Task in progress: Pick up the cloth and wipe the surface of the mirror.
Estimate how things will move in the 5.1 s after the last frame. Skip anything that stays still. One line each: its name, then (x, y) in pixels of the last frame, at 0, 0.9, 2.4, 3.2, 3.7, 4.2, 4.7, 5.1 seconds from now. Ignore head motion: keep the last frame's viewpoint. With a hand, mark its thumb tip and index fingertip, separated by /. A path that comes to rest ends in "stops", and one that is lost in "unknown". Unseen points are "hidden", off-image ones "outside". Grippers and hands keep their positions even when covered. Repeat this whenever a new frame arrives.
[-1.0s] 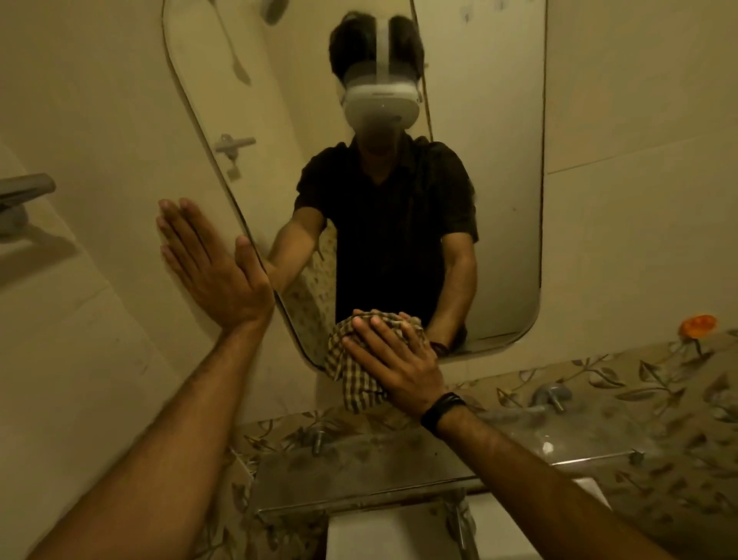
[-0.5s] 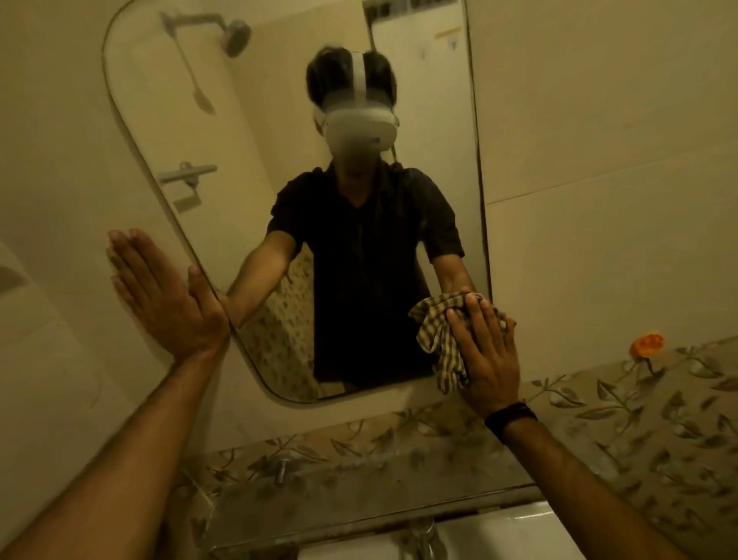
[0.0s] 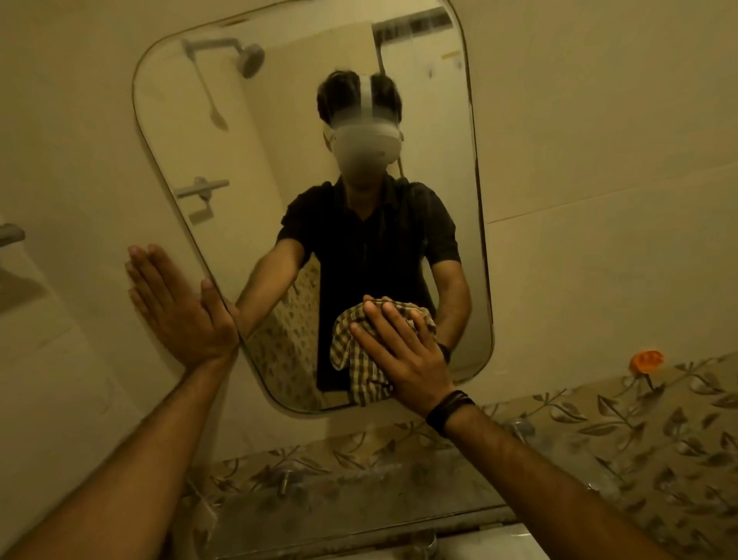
checkered cloth: (371, 349) (336, 301) (253, 141) (239, 50) (374, 25) (425, 166) (427, 260) (445, 332)
left hand: (201, 279)/(143, 255) (204, 280)/(150, 255) (163, 201)/(117, 161) (150, 174)/(91, 135) (153, 182)/(97, 143) (162, 213)/(121, 179) (188, 257)/(148, 218) (219, 307)/(181, 270)
right hand: (377, 344)/(361, 317) (337, 304)/(323, 266) (249, 173)/(231, 94) (247, 101)/outside (369, 56)/outside (419, 194)/(444, 129) (431, 307)/(443, 233) (453, 350)/(449, 317)

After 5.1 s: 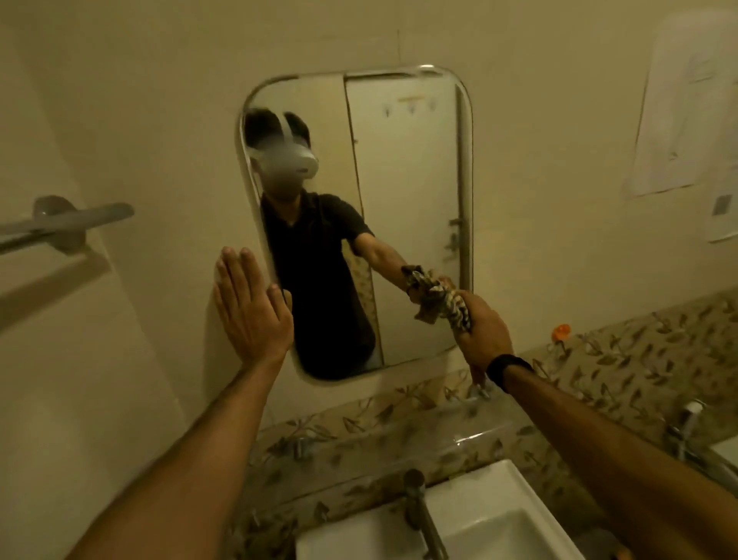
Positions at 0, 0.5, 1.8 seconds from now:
checkered cloth: (445, 305) (582, 406) outside
left hand: (269, 285)/(238, 252) (439, 396)/(409, 375) outside
right hand: (451, 317)/(448, 294) (570, 404)/(570, 413) outside

